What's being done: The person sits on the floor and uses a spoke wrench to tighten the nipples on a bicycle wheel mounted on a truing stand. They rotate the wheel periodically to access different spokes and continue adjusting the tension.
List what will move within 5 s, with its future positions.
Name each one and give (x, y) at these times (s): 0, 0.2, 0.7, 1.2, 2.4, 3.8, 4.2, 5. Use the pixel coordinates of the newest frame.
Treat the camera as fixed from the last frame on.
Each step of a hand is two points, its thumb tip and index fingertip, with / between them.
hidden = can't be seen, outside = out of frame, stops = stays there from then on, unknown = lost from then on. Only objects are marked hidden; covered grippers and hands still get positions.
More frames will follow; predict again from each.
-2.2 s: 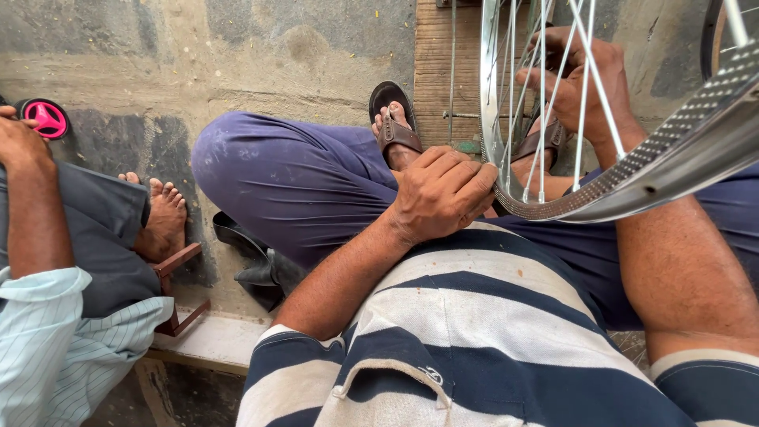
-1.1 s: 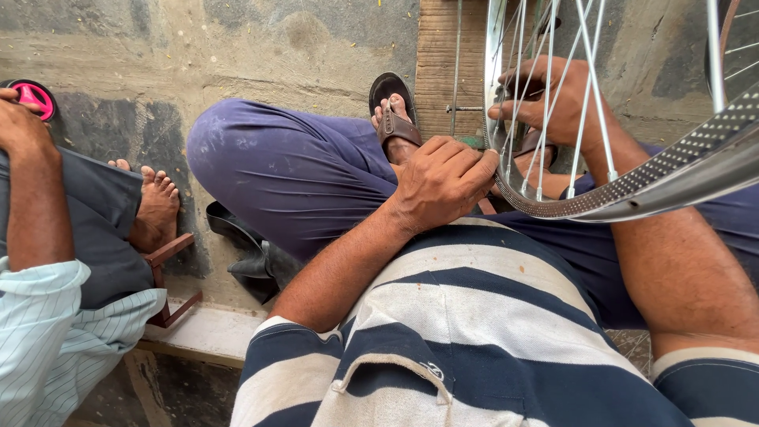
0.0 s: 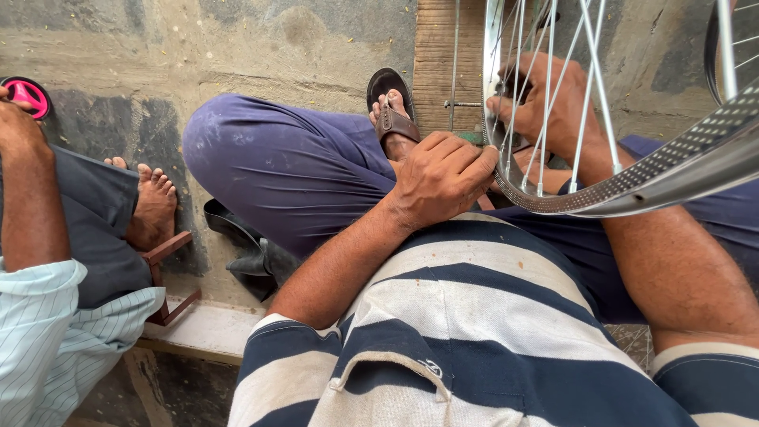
small round metal spoke wrench: (505, 85) (497, 92) (498, 104) (542, 73) (496, 99) hidden hidden hidden
left hand: (497, 173)/(494, 150) (496, 175)/(494, 152) (500, 180)/(496, 154) (493, 171)/(495, 150) (501, 178)/(500, 151) (518, 98)/(499, 28) (514, 96)/(497, 28) (549, 232)/(541, 192)
right hand: (490, 105)/(511, 76) (497, 98)/(499, 69) (510, 109)/(505, 83) (519, 84)/(520, 63) (497, 108)/(500, 82) (510, 87)/(514, 72) (497, 82)/(506, 52) (537, 52)/(551, 35)

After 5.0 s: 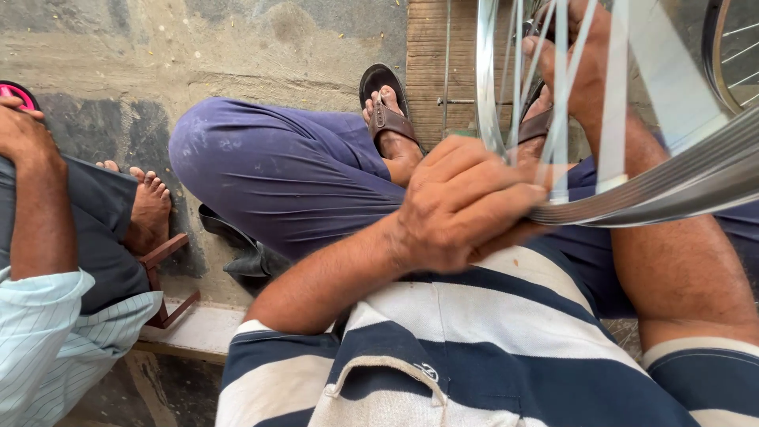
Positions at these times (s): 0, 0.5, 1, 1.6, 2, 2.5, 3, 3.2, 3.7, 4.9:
silver spoked bicycle wheel: (602, 88) (598, 93) (600, 93) (599, 88) (597, 93) (595, 89) (600, 88) (602, 88) (613, 30) (622, 25)
small round metal spoke wrench: hidden (531, 34) (532, 33) (530, 35) (530, 40) (530, 36) (528, 39) (510, 61) (501, 75) hidden
left hand: (541, 234)/(531, 194) (486, 176)/(485, 148) (487, 173)/(485, 148) (479, 168)/(482, 145) (497, 196)/(489, 169) (496, 190)/(488, 164) (478, 165)/(483, 143) (482, 167)/(485, 145) (481, 176)/(483, 154) (530, 78)/(513, 2)
right hand: (529, 47)/(543, 29) (530, 42)/(543, 32) (537, 46)/(553, 29) (537, 44)/(551, 34) (535, 46)/(547, 36) (533, 46)/(545, 33) (531, 52)/(541, 32) (512, 69)/(517, 45) (480, 100)/(497, 74) (522, 81)/(536, 54)

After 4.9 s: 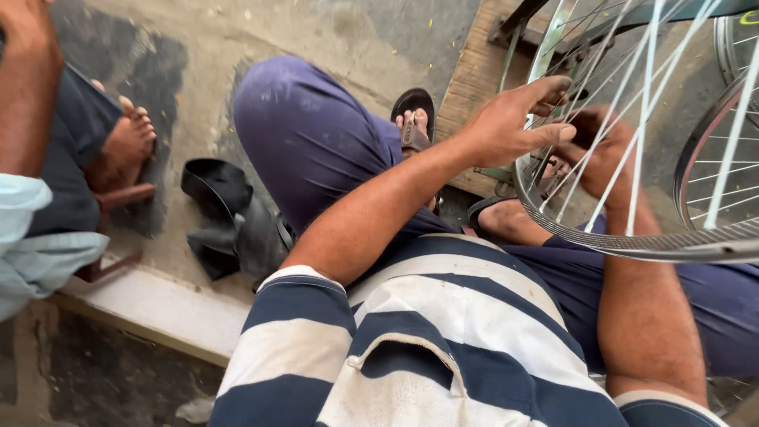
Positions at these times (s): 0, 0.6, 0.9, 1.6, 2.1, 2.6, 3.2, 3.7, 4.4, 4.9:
silver spoked bicycle wheel: (646, 119) (653, 133) (652, 135) (651, 142) (650, 146) (641, 150) (632, 156) (624, 154) (616, 157) (638, 158)
small round metal spoke wrench: hidden hidden hidden hidden (580, 117) (558, 125) (551, 134) (539, 147) (538, 140) (570, 114)
left hand: (575, 135)/(567, 74) (582, 145)/(577, 83) (583, 144)/(577, 81) (579, 138)/(575, 76) (576, 131)/(574, 73) (557, 123)/(561, 70) (556, 130)/(559, 77) (555, 133)/(555, 80) (545, 130)/(547, 82) (592, 127)/(587, 102)
right hand: (551, 140)/(567, 122) (545, 136)/(551, 104) (551, 139)/(543, 134) (549, 132)/(554, 126) (575, 124)/(574, 114) (547, 138)/(554, 122) (538, 151)/(538, 139) (531, 162)/(531, 144) (529, 151)/(534, 135) (574, 124)/(583, 114)

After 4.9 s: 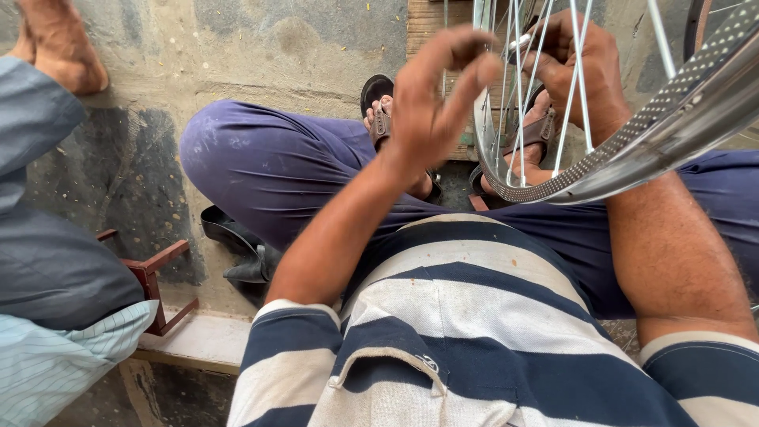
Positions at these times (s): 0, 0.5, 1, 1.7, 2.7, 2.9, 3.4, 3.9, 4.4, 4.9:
silver spoked bicycle wheel: (587, 76) (600, 73) (606, 70) (603, 74) (608, 58) (650, 14) outside outside stops
left hand: (495, 69)/(496, 38) (472, 164)/(479, 135) (485, 171)/(481, 143) (486, 171)/(481, 144) (483, 171)/(481, 146) (483, 173)/(483, 151) (481, 165)/(482, 142) (425, 83)/(425, 66) (426, 80)/(420, 77) (430, 78)/(421, 69)
right hand: (528, 53)/(534, 39) (542, 48)/(542, 37) (533, 39)/(540, 29) (533, 46)/(537, 43) (538, 45)/(534, 41) (540, 54)/(542, 42) (523, 68)/(522, 58) (509, 70)/(509, 61) (510, 79)/(509, 84) (512, 73)/(509, 74)

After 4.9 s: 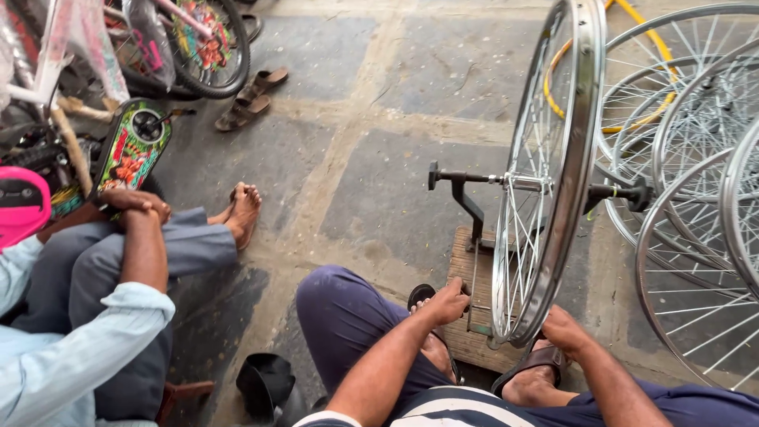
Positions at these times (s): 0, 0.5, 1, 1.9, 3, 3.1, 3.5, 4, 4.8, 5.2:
silver spoked bicycle wheel: (546, 180) (546, 180) (546, 180) (546, 180) (503, 249) (506, 246) (509, 242) (531, 225) (538, 197) (545, 187)
left hand: (466, 296)/(461, 290) (465, 292)/(459, 287) (465, 291)/(462, 286) (457, 266)/(450, 263) (470, 222)/(473, 208) (473, 222)/(474, 205) (476, 219)/(478, 207) (491, 211)/(489, 195) (493, 201)/(496, 198) (502, 189)/(505, 180)
right hand: (526, 310)/(524, 312) (532, 316)/(533, 318) (515, 341)/(520, 325) (507, 350)/(519, 293) (490, 360)/(513, 298) (481, 358)/(510, 296) (516, 341)/(524, 295) (523, 292)/(539, 292) (521, 279)/(518, 291) (519, 281)/(517, 292)

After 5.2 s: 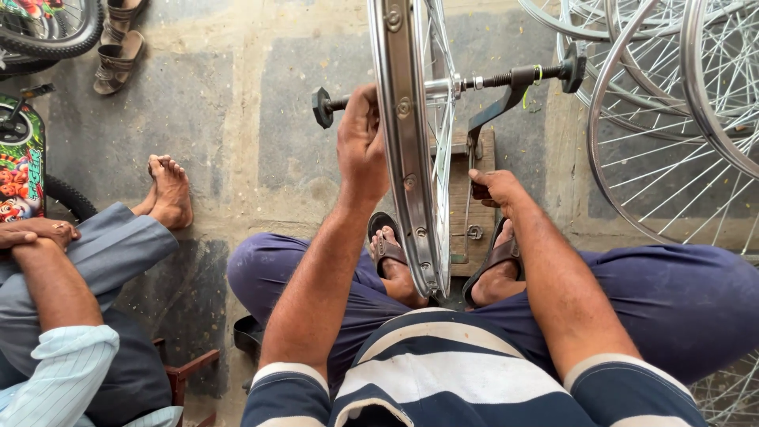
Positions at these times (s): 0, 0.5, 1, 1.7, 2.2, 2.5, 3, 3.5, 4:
silver spoked bicycle wheel: (415, 113) (423, 150) (421, 177) stops
left hand: (392, 105)/(396, 89) (409, 135)/(400, 87) (400, 217)/(399, 209) (416, 210)/(414, 206) (418, 210)/(415, 206) (419, 208)/(416, 204) stops
right hand: (471, 173)/(473, 183) (480, 169)/(482, 179) (487, 176)/(489, 185) (485, 169)/(487, 184) (489, 160)/(487, 174) (481, 173)/(506, 170) (473, 239)/(519, 170) (489, 185)/(501, 187) (456, 248)/(458, 219)

